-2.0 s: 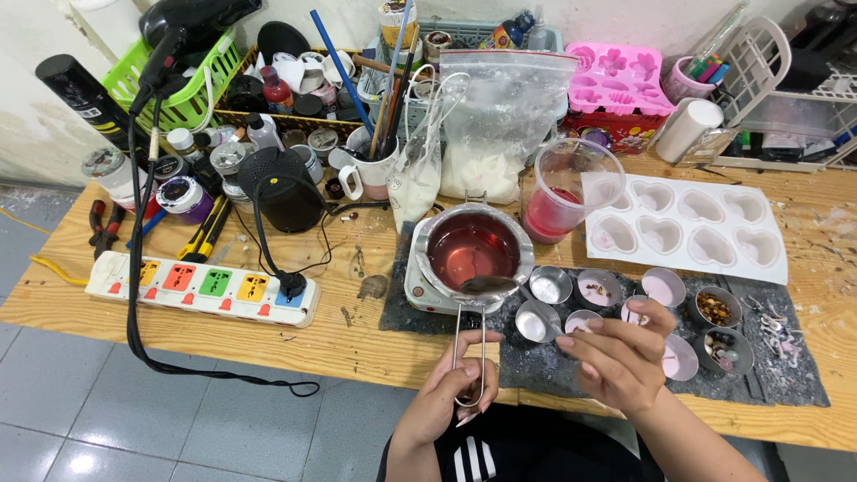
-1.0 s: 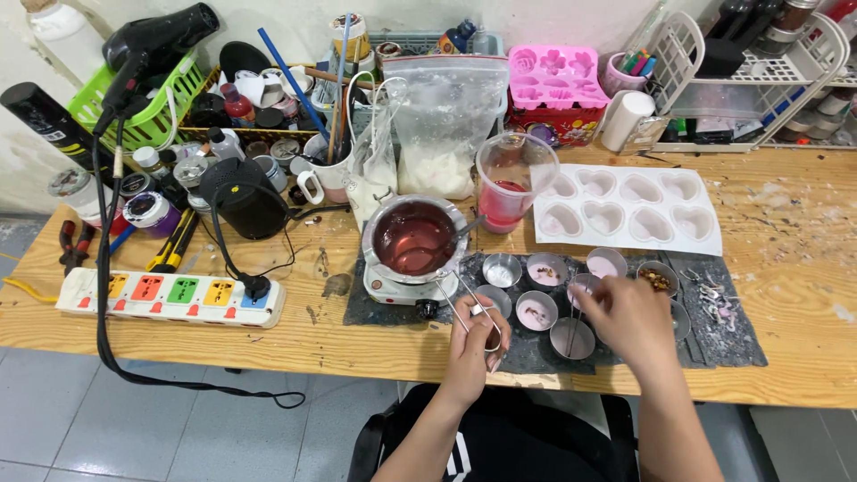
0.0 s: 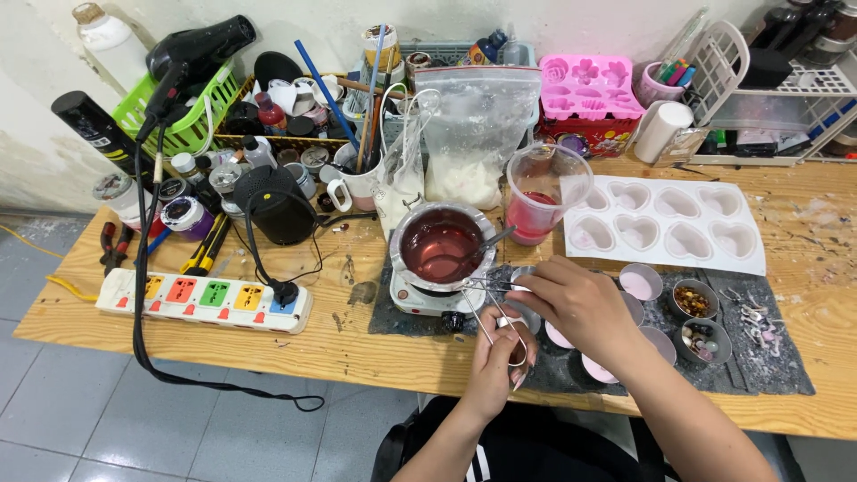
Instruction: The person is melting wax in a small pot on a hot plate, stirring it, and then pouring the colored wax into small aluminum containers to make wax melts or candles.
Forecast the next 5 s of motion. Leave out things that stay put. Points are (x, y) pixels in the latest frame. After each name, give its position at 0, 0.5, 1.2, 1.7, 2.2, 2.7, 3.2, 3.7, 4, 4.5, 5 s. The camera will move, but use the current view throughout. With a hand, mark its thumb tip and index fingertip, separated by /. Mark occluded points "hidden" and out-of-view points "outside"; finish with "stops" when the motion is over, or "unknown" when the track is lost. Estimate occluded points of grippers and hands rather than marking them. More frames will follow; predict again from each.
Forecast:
metal tweezers: (501, 288) (546, 291) (758, 330) (755, 337) (673, 297) (624, 281) (668, 277) (589, 253) (504, 255) (595, 260) (618, 320)
small aluminum cup: (575, 284) (575, 284) (575, 284) (575, 284) (575, 284) (581, 282) (596, 265) (509, 240) (458, 253) (449, 242) (449, 242)
left hand: (511, 331)/(516, 317) (509, 330)/(515, 316) (501, 331)/(510, 317) (505, 329)/(512, 318) (485, 324)/(515, 323) (483, 329)/(516, 334) (495, 336)/(511, 353) (498, 338)/(515, 355) (497, 338)/(516, 355) (495, 335)/(511, 356) (465, 325)/(500, 357)
right hand: (516, 298)/(525, 282) (556, 303)/(564, 293) (750, 329)/(766, 339) (744, 339)/(752, 323) (650, 295)/(654, 286) (614, 281)/(620, 269) (658, 271)/(660, 262) (578, 248)/(574, 235) (491, 251)/(488, 239) (581, 264)/(579, 248) (601, 324)/(607, 309)

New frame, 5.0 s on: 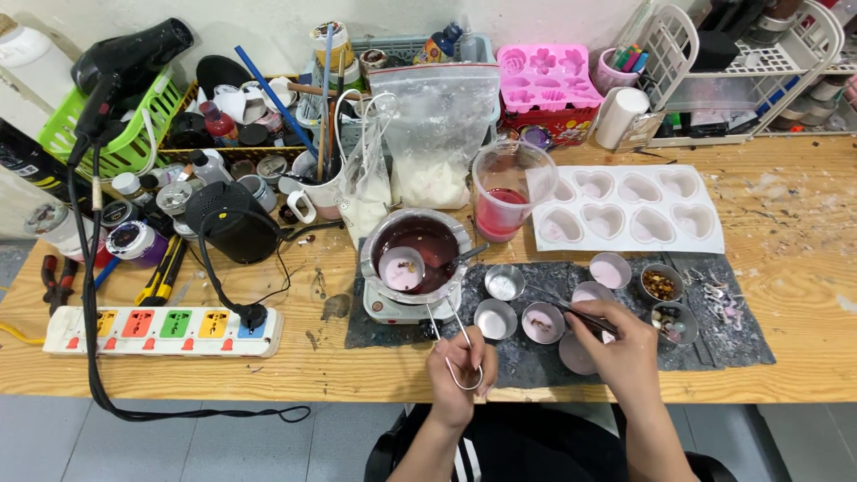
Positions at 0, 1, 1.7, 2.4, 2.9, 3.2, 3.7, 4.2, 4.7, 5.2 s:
metal spoon: (462, 258) (462, 258) (451, 236) (432, 232) (434, 238) (438, 223) (436, 251) (406, 257) (409, 249) (407, 243)
metal tweezers: (585, 317) (534, 300) (517, 315) (490, 340) stops
small aluminum cup: (402, 269) (402, 269) (402, 269) (402, 269) (402, 269) (402, 269) (415, 262) (387, 264) (386, 253) (386, 250)
left hand: (435, 338)/(473, 365) (440, 346)/(450, 364) (435, 345)/(445, 357) (431, 346)/(442, 360) (425, 346)/(438, 363) (409, 345)/(431, 354) (368, 341)/(387, 337) (357, 340)/(377, 333) stops
right hand: (570, 321)/(574, 306) (506, 307)/(515, 277) (470, 227)/(462, 228) (488, 238)/(481, 234) (472, 217)/(460, 222) (496, 206)/(482, 206) (471, 274)/(462, 261) (440, 288)/(421, 267) (445, 280)/(425, 261) (443, 270)/(424, 252)

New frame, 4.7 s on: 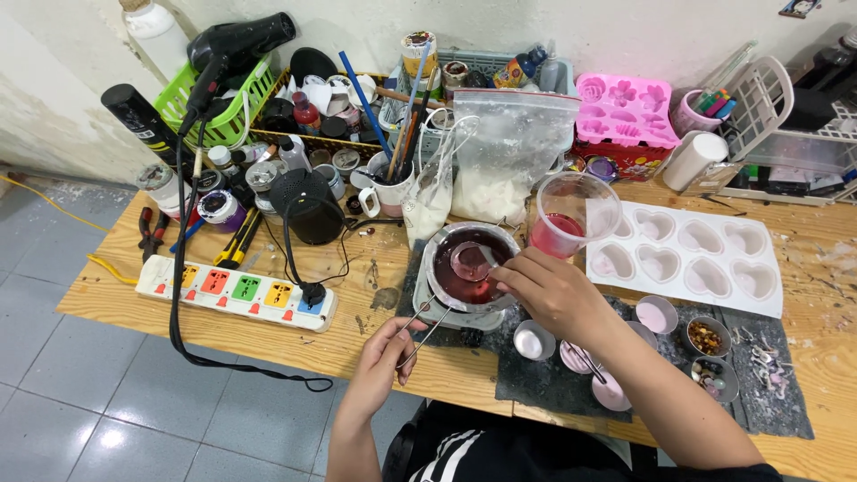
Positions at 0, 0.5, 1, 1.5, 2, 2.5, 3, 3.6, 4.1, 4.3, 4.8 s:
metal spoon: (487, 260) (484, 253) (479, 260) (485, 262) (500, 282) (485, 275) (487, 273) (488, 275) (500, 274) (494, 277) (517, 264)
small aluminum cup: (470, 261) (469, 257) (464, 266) (471, 268) (477, 285) (471, 276) (469, 283) (472, 281) (472, 284) (480, 280) (482, 275)
right hand: (507, 293)/(492, 271) (506, 282)/(491, 263) (498, 292)/(483, 275) (501, 288)/(494, 277) (518, 326)/(513, 310) (506, 316)/(491, 296) (503, 307)/(495, 288) (504, 314)/(495, 295) (529, 269)/(524, 267) (515, 285)/(512, 274) (543, 253)/(530, 255)

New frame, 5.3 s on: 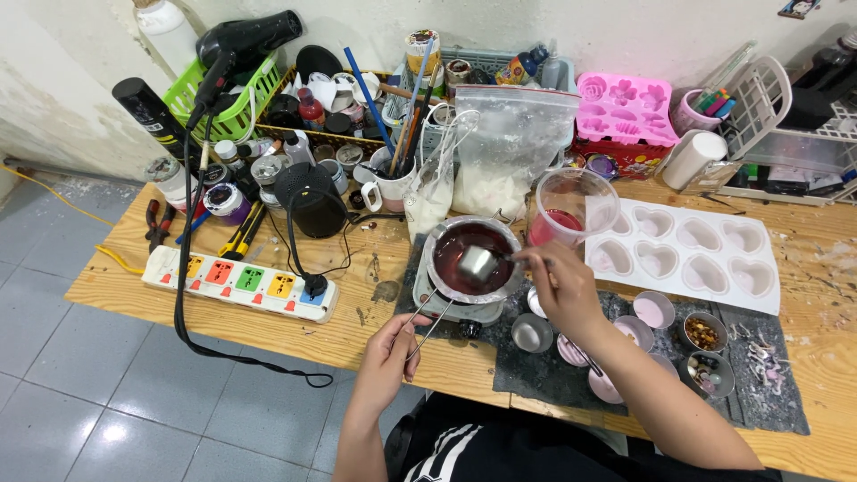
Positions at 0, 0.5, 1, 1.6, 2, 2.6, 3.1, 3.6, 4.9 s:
metal spoon: (508, 260) (490, 267) (484, 265) (496, 262) (502, 266) (506, 229) (491, 274) (495, 251) (522, 244)
metal tweezers: (587, 359) (587, 359) (587, 359) (587, 359) (587, 359) (587, 359) (587, 359) (587, 359) (573, 318)
left hand: (412, 325)/(429, 322) (411, 325)/(430, 323) (412, 325)/(429, 322) (412, 326)/(430, 324) (413, 326)/(430, 324) (413, 327)/(430, 324) (414, 328)/(431, 325) (413, 328)/(430, 324) (426, 341)/(448, 340)
right hand: (531, 254)/(521, 252) (505, 296)/(501, 283) (501, 272)/(495, 263) (515, 288)/(509, 273) (527, 256)/(518, 257) (548, 233)/(539, 230) (513, 279)/(509, 271) (511, 276)/(507, 264) (569, 335)/(583, 329)

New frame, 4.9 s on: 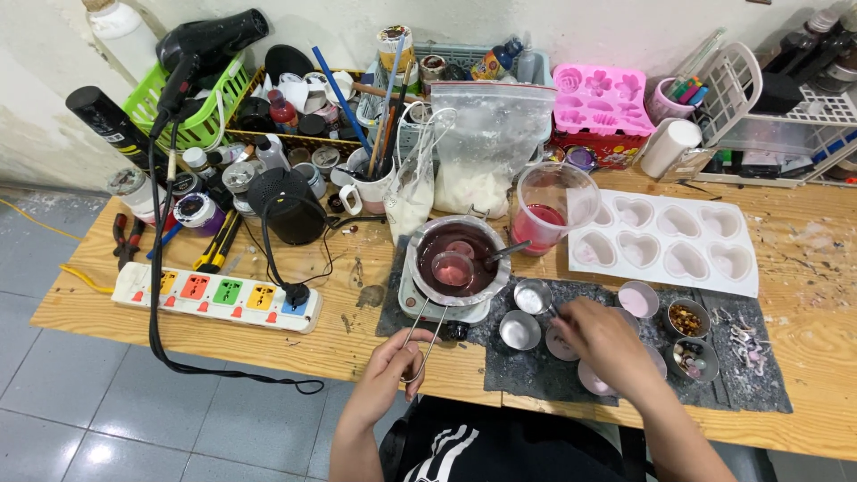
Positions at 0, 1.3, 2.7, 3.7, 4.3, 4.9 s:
metal tweezers: (557, 316) (517, 282) (528, 288) (520, 287) (505, 231) (642, 259)
small aluminum cup: (453, 270) (474, 272) (486, 274) (469, 269) (462, 229) (587, 270)
left hand: (413, 344)/(436, 341) (442, 343)/(469, 355) (440, 343)/(462, 355) (450, 348)/(468, 361) (460, 351)/(473, 365) (462, 352)/(475, 366)
right hand: (555, 329)/(569, 322) (525, 291)/(534, 285) (533, 297)/(538, 292) (526, 287)/(531, 283) (496, 226)/(515, 231) (636, 261)/(651, 266)

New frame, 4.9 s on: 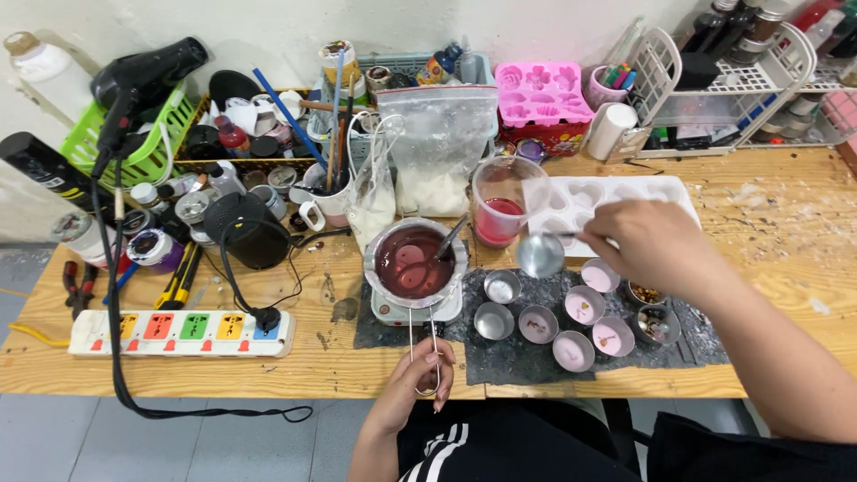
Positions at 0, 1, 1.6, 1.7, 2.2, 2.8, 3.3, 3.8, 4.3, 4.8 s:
metal spoon: (447, 241) (447, 241) (435, 234) (434, 237) (435, 247) (412, 257) (411, 257) (401, 247) (418, 254) (404, 252)
metal tweezers: (578, 236) (533, 309) hidden hidden hidden hidden hidden hidden hidden hidden
small aluminum cup: (540, 254) (543, 284) stops
left hand: (434, 351)/(449, 363) (443, 350)/(461, 360) (422, 330)/(450, 353) stops
right hand: (584, 240)/(598, 243) (544, 328)/(550, 314) (455, 242)/(461, 217) (448, 242)/(453, 234) (452, 232)/(460, 219) (446, 279)/(438, 266) (437, 270)/(436, 259) (431, 263)/(426, 253) (440, 275)/(438, 265) (431, 270)/(428, 260)

